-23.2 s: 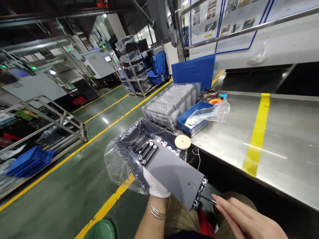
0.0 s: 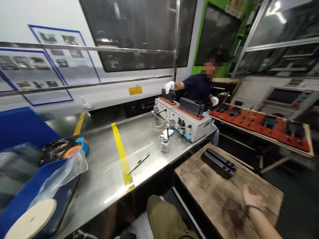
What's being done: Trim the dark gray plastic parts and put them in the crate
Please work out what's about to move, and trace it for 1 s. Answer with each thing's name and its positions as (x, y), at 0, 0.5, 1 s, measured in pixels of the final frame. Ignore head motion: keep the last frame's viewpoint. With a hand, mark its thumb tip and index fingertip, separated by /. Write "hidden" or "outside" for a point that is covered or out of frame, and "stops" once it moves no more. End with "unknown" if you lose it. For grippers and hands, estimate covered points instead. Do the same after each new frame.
dark gray plastic part: (216, 165) (215, 165) (166, 206)
right hand: (241, 180)/(250, 184) (222, 161)/(228, 163) (175, 194)/(177, 183)

